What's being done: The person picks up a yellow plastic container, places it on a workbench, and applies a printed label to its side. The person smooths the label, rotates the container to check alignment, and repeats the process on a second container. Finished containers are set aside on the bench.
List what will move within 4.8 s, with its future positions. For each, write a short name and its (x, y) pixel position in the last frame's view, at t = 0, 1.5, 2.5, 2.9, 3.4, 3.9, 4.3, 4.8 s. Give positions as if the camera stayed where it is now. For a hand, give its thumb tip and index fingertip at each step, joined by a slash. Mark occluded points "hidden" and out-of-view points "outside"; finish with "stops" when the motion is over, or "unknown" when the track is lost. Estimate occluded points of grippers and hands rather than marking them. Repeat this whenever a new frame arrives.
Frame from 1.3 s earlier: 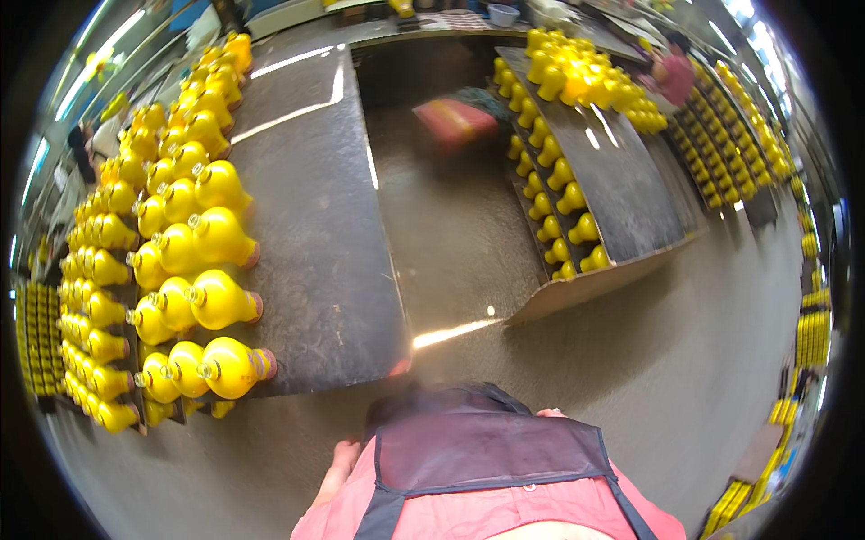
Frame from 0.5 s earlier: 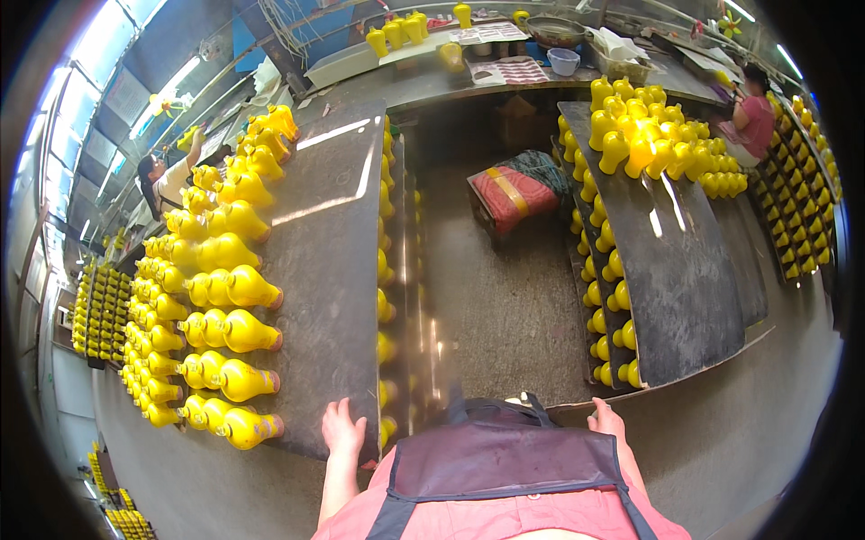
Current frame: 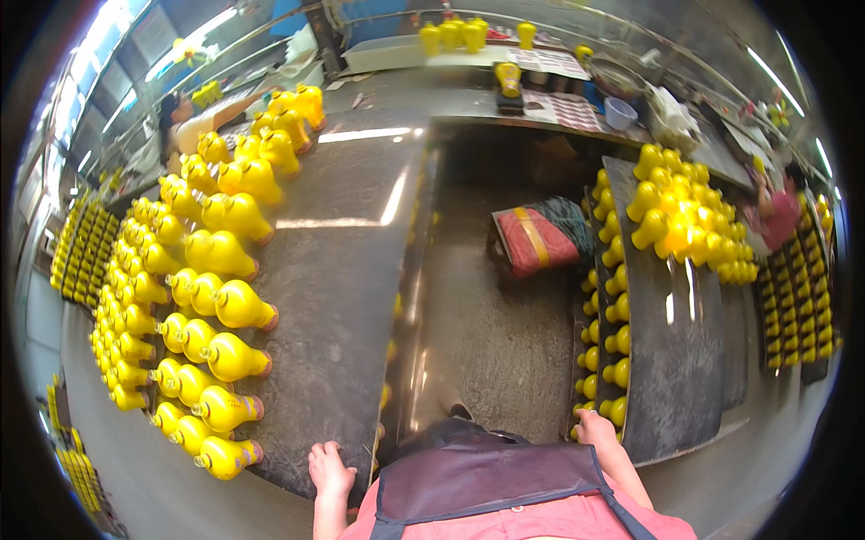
left hand: (354, 472)/(335, 448) (343, 328)/(328, 346) (347, 202)/(339, 211) (433, 121)/(426, 123) (460, 122)/(458, 124) (455, 194)/(454, 196) (460, 218)/(460, 222) (458, 219)/(459, 225)
right hand: (577, 428)/(580, 414) (571, 263)/(574, 262) (525, 175)/(528, 182) (539, 156)/(539, 157) (534, 96)/(531, 96) (532, 74)/(526, 67) (533, 58)/(522, 49) (519, 49)/(513, 42)

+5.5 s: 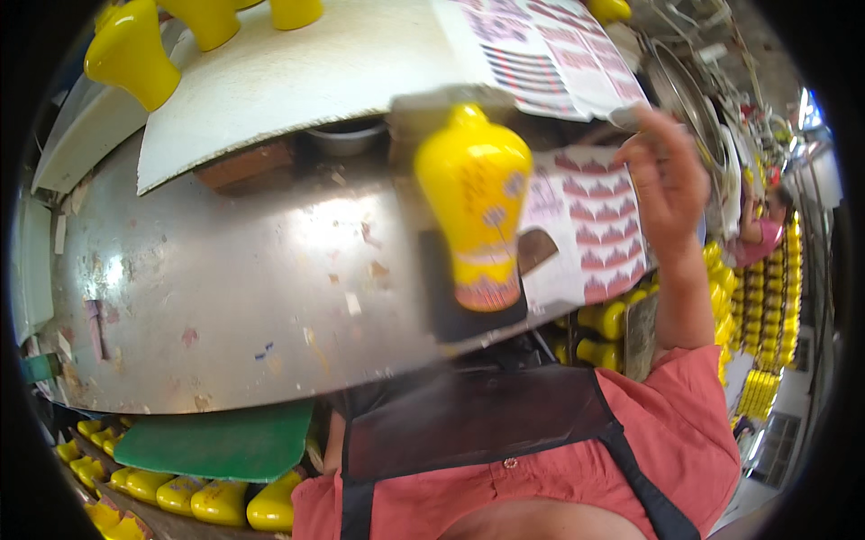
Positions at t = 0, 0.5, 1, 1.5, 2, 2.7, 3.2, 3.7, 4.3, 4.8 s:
brown flat scraper: (535, 250) (526, 251) (516, 242) (524, 252) (550, 264) (541, 281) (545, 283) (541, 279) (539, 283) (534, 282)
clear printed calligraphy label: hidden hidden hidden hidden hidden hidden hidden (429, 195) (483, 196) (463, 187)
left hand: (350, 456)/(353, 455) (345, 416)/(347, 413) (328, 410)/(328, 402) (459, 215)/(386, 161) (419, 179)/(416, 148) (441, 210)/(405, 162) (408, 217)/(390, 168) (385, 201)/(386, 164) (435, 210)/(408, 167) (465, 216)/(400, 160)
right hand: (632, 147)/(631, 109) (536, 258)/(527, 227) (526, 243)/(518, 219) (534, 257)/(525, 228) (537, 232)/(523, 211) (502, 228)/(506, 150) (510, 230)/(514, 155) (507, 221)/(509, 151) (504, 226)/(509, 158) (497, 229)/(513, 159)

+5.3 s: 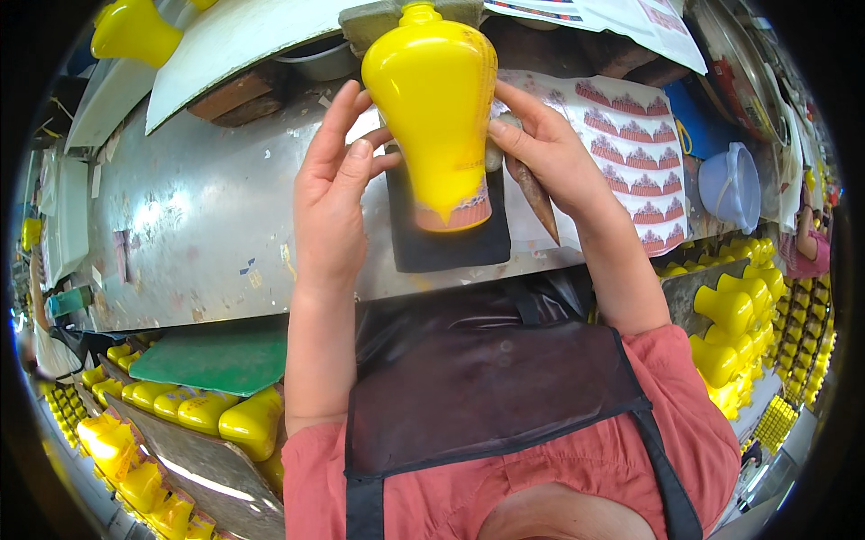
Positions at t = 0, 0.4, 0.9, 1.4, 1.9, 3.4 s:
yellow vase-shaped bottle: (435, 115) (439, 115) (437, 111) (408, 110) (414, 110) (431, 115)
brown flat scraper: (534, 197) (545, 188) (540, 193) (556, 199) (548, 204) (523, 133)
clear printed calligraphy label: (487, 101) (486, 102) (486, 102) hidden hidden (433, 102)
left hand: (366, 138)/(354, 85) (356, 144)/(356, 89) (371, 137)/(366, 84) (319, 74)/(398, 53) (330, 79)/(394, 59) (447, 147)/(352, 79)
right hand: (491, 125)/(478, 87) (491, 117)/(467, 87) (501, 121)/(480, 76) (512, 96)/(475, 28) (512, 109)/(483, 56) (462, 42)/(457, 36)

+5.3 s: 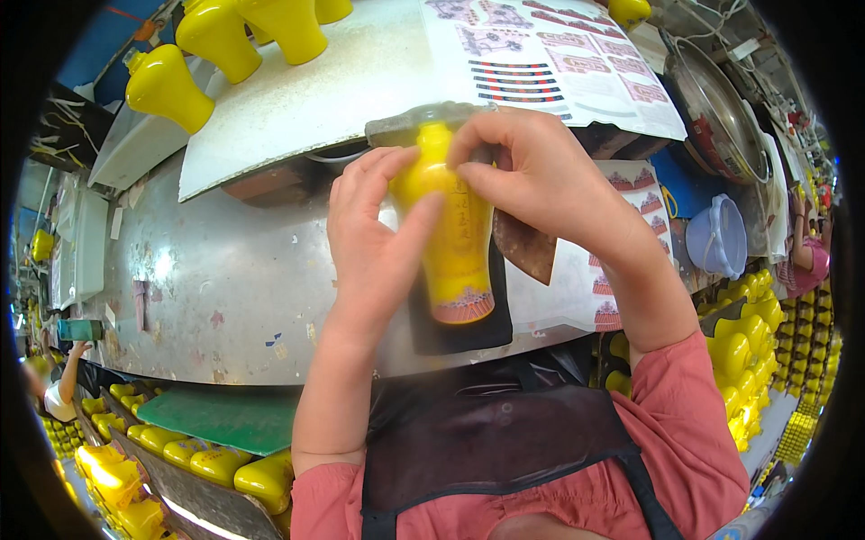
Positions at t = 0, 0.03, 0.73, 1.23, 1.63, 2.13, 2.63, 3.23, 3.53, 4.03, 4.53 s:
brown flat scraper: (524, 246) (524, 247) (526, 246) (530, 244) (526, 247) (512, 242) (502, 246) (529, 259) (524, 284) (660, 231) (729, 200)
clear printed calligraphy label: (459, 216) (459, 216) (461, 217) (460, 217) (462, 217) (462, 218) (462, 218) (460, 235) (468, 248) (498, 312) (686, 158)
left hand: (434, 199)/(412, 155) (434, 199)/(412, 155) (435, 203)/(415, 159) (435, 203)/(415, 157) (437, 202)/(414, 154) (435, 194)/(415, 153) (437, 191)/(420, 153) (433, 213)/(419, 207) (432, 234)/(415, 202) (404, 218)/(372, 177) (448, 251)/(378, 187)
right hand: (473, 168)/(466, 152) (473, 169)/(466, 153) (474, 164)/(470, 152) (472, 166)/(466, 152) (474, 171)/(465, 147) (471, 167)/(466, 153) (464, 167)/(474, 159) (496, 196)/(489, 155) (494, 231)/(486, 219) (538, 325)/(516, 319) (711, 134)/(706, 143)

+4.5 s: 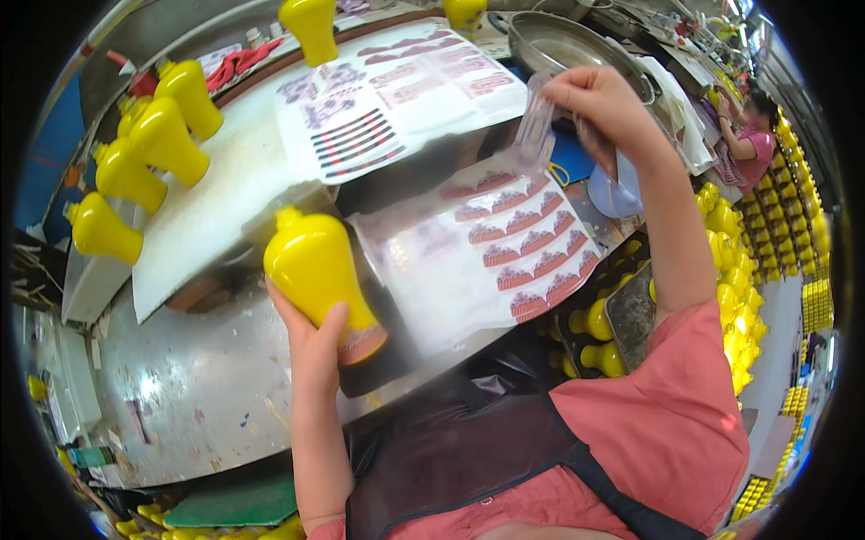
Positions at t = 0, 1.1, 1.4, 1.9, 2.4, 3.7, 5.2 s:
brown flat scraper: (596, 143) (510, 227) (473, 262) (377, 268) (383, 255) (417, 313) (416, 323)
clear printed calligraphy label: (534, 128) (420, 229) (378, 268) (332, 273) stops
left hand: (339, 307)/(276, 271) (327, 302)/(279, 265) (311, 301)/(259, 267) (343, 300)/(278, 269) (315, 263)/(256, 236) (315, 293)/(289, 246) (327, 297)/(293, 251)

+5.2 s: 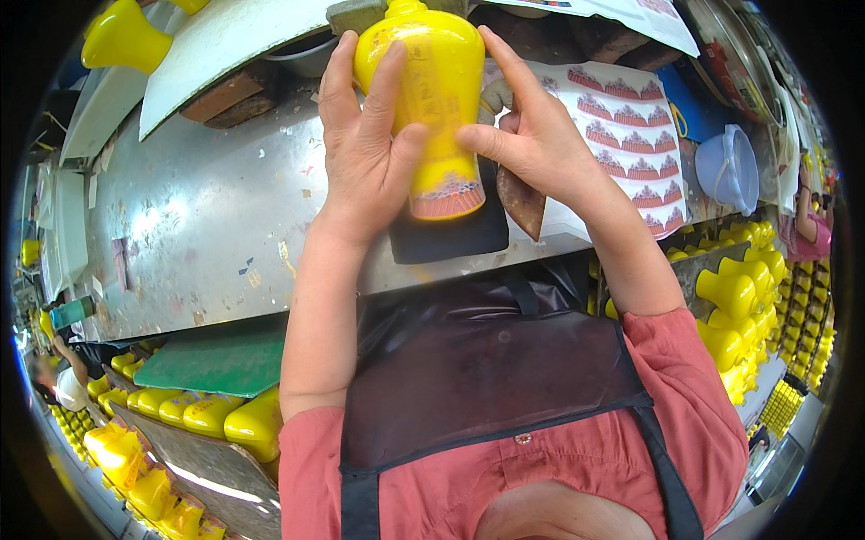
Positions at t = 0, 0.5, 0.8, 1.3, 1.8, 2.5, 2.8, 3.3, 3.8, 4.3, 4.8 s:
yellow vase-shaped bottle: (427, 108) (428, 109) (427, 108) (426, 107) (434, 102) (440, 96) (405, 93) (395, 89) (416, 103) stops
brown flat scraper: (522, 196) (521, 196) (521, 196) (538, 187) (551, 159) (546, 152) (551, 179) (537, 180) (539, 191) (529, 210) (513, 212)
clear printed calligraphy label: (430, 94) (430, 95) (430, 94) (425, 89) (464, 87) (484, 78) (373, 88) (341, 73) (402, 85) (420, 86) (420, 86)
left hand: (421, 123)/(402, 48) (426, 126)/(407, 50) (425, 125)/(404, 49) (400, 156)/(341, 88) (474, 189)/(372, 110) (483, 189)/(356, 108) (426, 193)/(343, 104) (388, 174)/(371, 109) (460, 208)/(355, 108) (410, 161)/(346, 98) (421, 139)/(358, 92)
right hand: (465, 132)/(485, 32) (463, 131)/(482, 35) (463, 133)/(482, 36) (502, 101)/(501, 52) (515, 56)/(481, 70) (510, 52)/(471, 74) (517, 60)/(480, 29) (505, 71)/(464, 23) (510, 107)/(478, 61) (479, 123)/(479, 59) (457, 138)/(476, 58)

